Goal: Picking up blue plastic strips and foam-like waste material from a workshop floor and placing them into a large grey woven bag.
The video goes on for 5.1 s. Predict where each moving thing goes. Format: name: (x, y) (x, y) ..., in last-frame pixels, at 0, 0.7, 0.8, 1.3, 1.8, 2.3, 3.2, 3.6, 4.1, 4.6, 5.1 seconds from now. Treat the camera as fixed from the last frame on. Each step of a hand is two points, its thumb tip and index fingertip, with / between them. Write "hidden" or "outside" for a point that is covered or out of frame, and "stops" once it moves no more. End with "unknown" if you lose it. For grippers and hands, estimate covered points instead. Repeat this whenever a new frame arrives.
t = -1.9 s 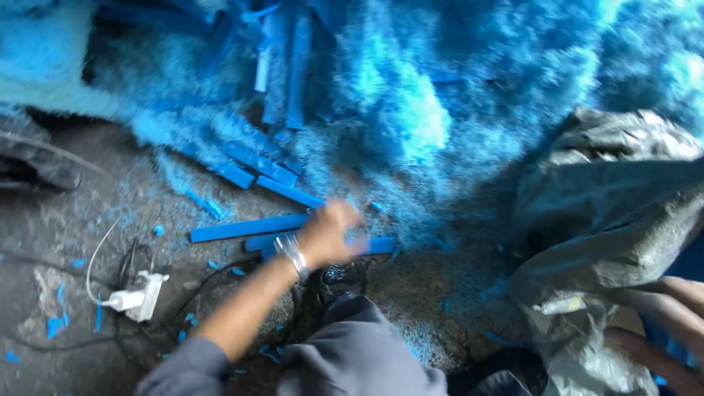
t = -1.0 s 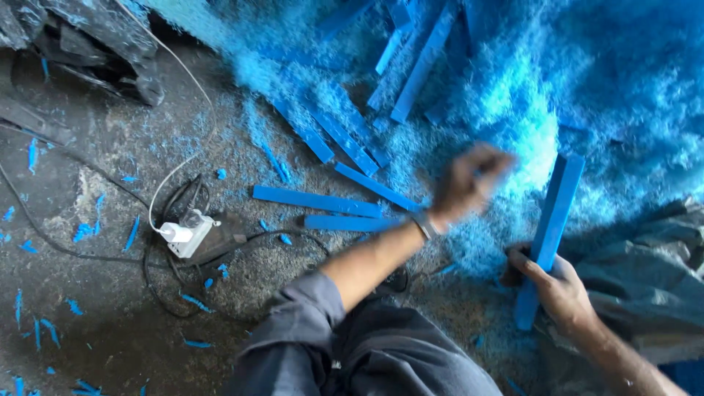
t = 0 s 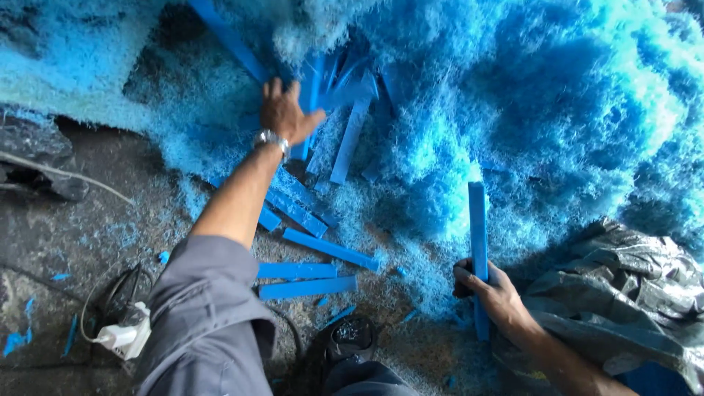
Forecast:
large grey woven bag: (611, 308) (611, 308) (611, 308) (611, 308) (611, 308) (611, 308) (611, 308) (611, 308) (611, 308) (702, 394) outside
flat blue plastic strip: (480, 255) (485, 259) (493, 262) (513, 253) (451, 250) (475, 257) (471, 261) (489, 273) (547, 331) outside outside
bunch of blue plastic bars: (242, 49) (416, 272) (428, 263) (447, 257) (415, 236) (476, 290) (467, 286) (492, 297) (573, 360) outside outside
bunch of fuzzy blue strips: hidden hidden hidden hidden hidden (354, 152) (420, 264) (495, 273) (567, 318) outside outside
left hand: (322, 114)/(293, 79) (383, 296)/(390, 264) (397, 296)/(401, 265) (453, 297)/(439, 262) (432, 260)/(424, 236) (403, 215)/(386, 194) (416, 305)/(414, 267) (489, 353)/(463, 275) (546, 394)/(534, 301) (537, 356)/(536, 325) outside
right hand: (461, 274)/(460, 271) (463, 276)/(467, 271) (469, 276)/(470, 273) (478, 259)/(474, 257) (443, 281)/(443, 271) (466, 272)/(460, 266) (469, 273)/(457, 265) (489, 291)/(468, 275) (554, 361)/(501, 319) outside outside

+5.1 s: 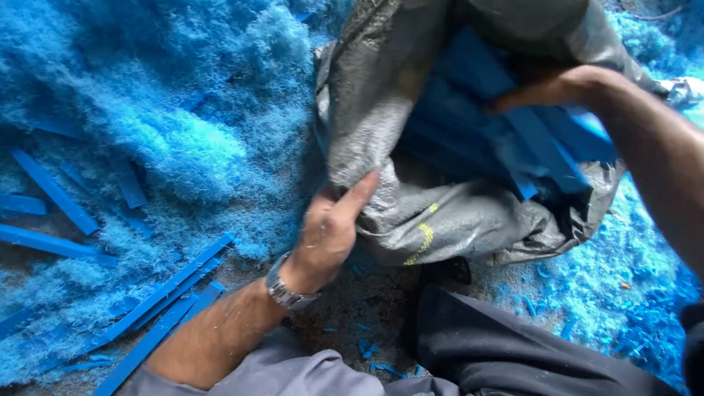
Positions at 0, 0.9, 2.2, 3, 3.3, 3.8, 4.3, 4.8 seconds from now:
large grey woven bag: (462, 143) (391, 139) (301, 153) stops
bunch of blue plastic bars: (539, 126) (466, 119) hidden hidden hidden hidden hidden hidden
long blue plastic bar: hidden hidden hidden (116, 17) (170, 138) (223, 140) (179, 113) (239, 116)
small clump of blue shavings: (189, 148) (189, 148) (189, 148) (172, 200) (135, 238) (112, 269) (68, 296) outside
left hand: (369, 187)/(388, 179) (310, 213)/(318, 184) (132, 121)/(29, 100) (162, 180)/(92, 176) (113, 221)/(148, 187) (172, 317)/(189, 263) (212, 279)/(200, 241) (153, 204)/(129, 193)
right hand: (494, 119)/(506, 83) (480, 155)/(480, 115) (205, 115)/(179, 83) (152, 28)/outside (158, 211)/(116, 198) (257, 84)/(269, 88) (179, 170)/(180, 167) (226, 136)/(236, 133)

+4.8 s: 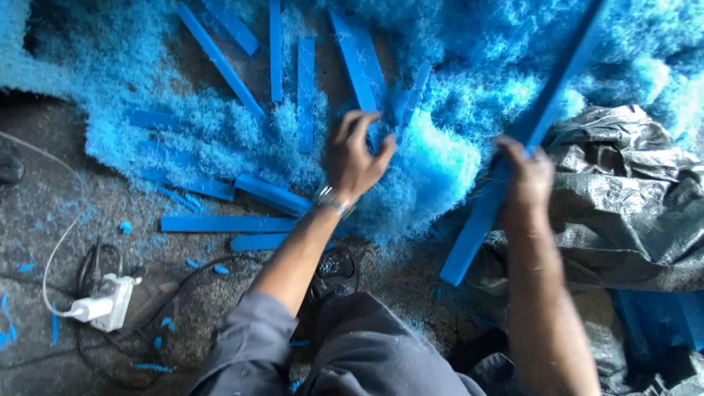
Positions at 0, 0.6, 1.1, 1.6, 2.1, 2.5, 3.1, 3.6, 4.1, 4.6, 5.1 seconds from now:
large grey woven bag: (611, 220) (611, 220) (611, 220) (611, 220) (611, 220) (611, 220) (611, 220) (611, 220) (692, 286) outside outside
long blue plastic bar: (528, 137) (512, 134) (509, 110) (492, 133) (454, 141) (479, 163) (582, 210) outside (582, 208) (611, 245) outside
short blue plastic bar: hidden (462, 82) (448, 95) (453, 139) (422, 146) (457, 158) (619, 175) outside (617, 224) (631, 255) hidden
left hand: (390, 142)/(381, 121) (442, 113)/(438, 73) (468, 101)/(472, 38) (449, 112)/(452, 91) (454, 92)/(457, 89) (463, 134)/(467, 131) (419, 90)/(374, 40) (548, 272)/(572, 209) (564, 138)/(587, 137) outside (679, 144)/outside
right hand: (503, 143)/(504, 144) (464, 172)/(470, 169) (474, 153)/(485, 129) (449, 164)/(467, 134) (427, 194)/(453, 144) (451, 188)/(446, 173) (597, 200)/(605, 162) outside (603, 282)/(662, 240) (650, 306)/(673, 280) outside

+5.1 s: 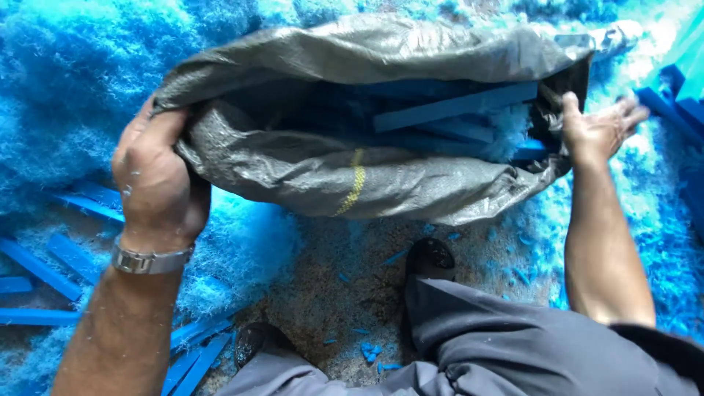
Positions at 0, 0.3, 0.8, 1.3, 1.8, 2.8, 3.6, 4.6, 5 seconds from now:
large grey woven bag: (380, 121) (378, 119) (394, 129) (388, 109) (308, 85) stops
pair of blue plastic strips: (88, 201) (88, 201) (88, 201) (88, 201) (88, 201) (88, 201) (136, 199) (178, 154) (174, 138)
narrow blue plastic strip: (39, 317) (39, 317) (39, 317) (39, 317) (39, 317) (17, 292) (65, 274) hidden hidden
wide blue plastic strip: (15, 284) (15, 284) (15, 284) (15, 284) (15, 284) outside (21, 269) hidden hidden
thin blue plastic strip: (40, 271) (40, 271) (40, 271) (40, 271) (40, 271) (40, 271) (62, 233) (191, 284) (191, 284)
left hand: (173, 99)/(194, 70) (155, 90)/(174, 64) (170, 105)/(190, 87) (130, 98)/(159, 78) (180, 203)/(152, 185) outside (58, 236)/outside outside (119, 242)/(81, 211)
right hand: (528, 112)/(536, 108) (582, 122)/(592, 123) (624, 119)/(653, 115) (523, 41)/outside (334, 192)/(288, 150) (231, 236)/(194, 200) (168, 217)/(165, 185) (194, 180)/(194, 154) (190, 169)/(192, 143)

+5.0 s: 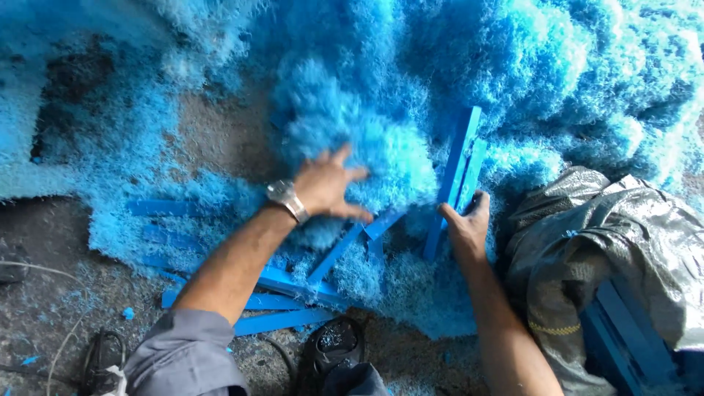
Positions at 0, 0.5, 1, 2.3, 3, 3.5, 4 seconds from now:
pair of blue plastic strips: (460, 178) (466, 191) (514, 195) (500, 181) (508, 193) (497, 202) (509, 142)
thick blue plastic strip: hidden hidden hidden outside (516, 133) (481, 150) (507, 116)
large clump of blue shavings: (357, 126) (430, 75) (425, 101) (353, 159) (353, 159) (353, 159) (367, 153)
left hand: (369, 209)/(368, 161) (473, 37)/outside (417, 118)/(416, 70) (384, 16)/(352, 1) (453, 193)/(444, 148) (373, 238)/(362, 216) (298, 129)/(271, 106)
right hand: (443, 205)/(463, 192) (448, 218)/(469, 203) (487, 218)/(511, 207) (466, 216)/(495, 203) (474, 225)/(492, 206) (468, 197)/(476, 186) (501, 124)/(524, 120)

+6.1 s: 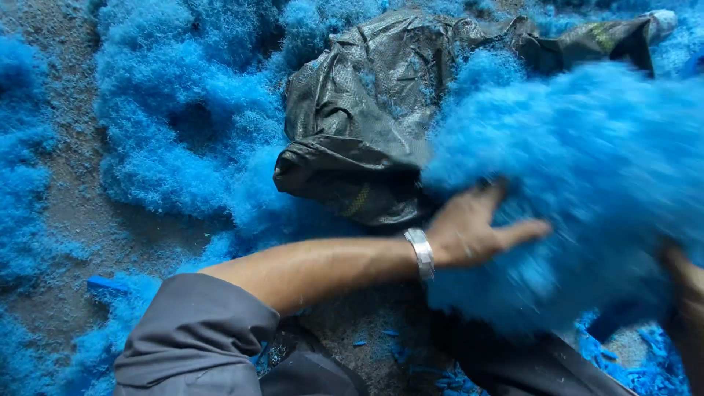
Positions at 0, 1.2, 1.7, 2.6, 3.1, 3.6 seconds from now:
large grey woven bag: (407, 116) (459, 65) (382, 72) (414, 81) (389, 91) (331, 105)
pair of blue plastic strips: hidden (440, 122) (404, 62) hidden hidden hidden
large clump of blue shavings: (567, 192) (384, 117) (353, 131) (361, 124) (403, 111) (386, 92)
left hand: (549, 232)/(521, 173) outside/(340, 0) (239, 8)/(251, 3) (235, 87)/(158, 46) (270, 154)/(285, 165) (231, 116)/(240, 98)
right hand: (670, 252)/(699, 229) (413, 132)/(438, 76) (373, 90)/(351, 33) (392, 57)/(381, 1) (424, 120)/(400, 102) (423, 170)/(395, 138)

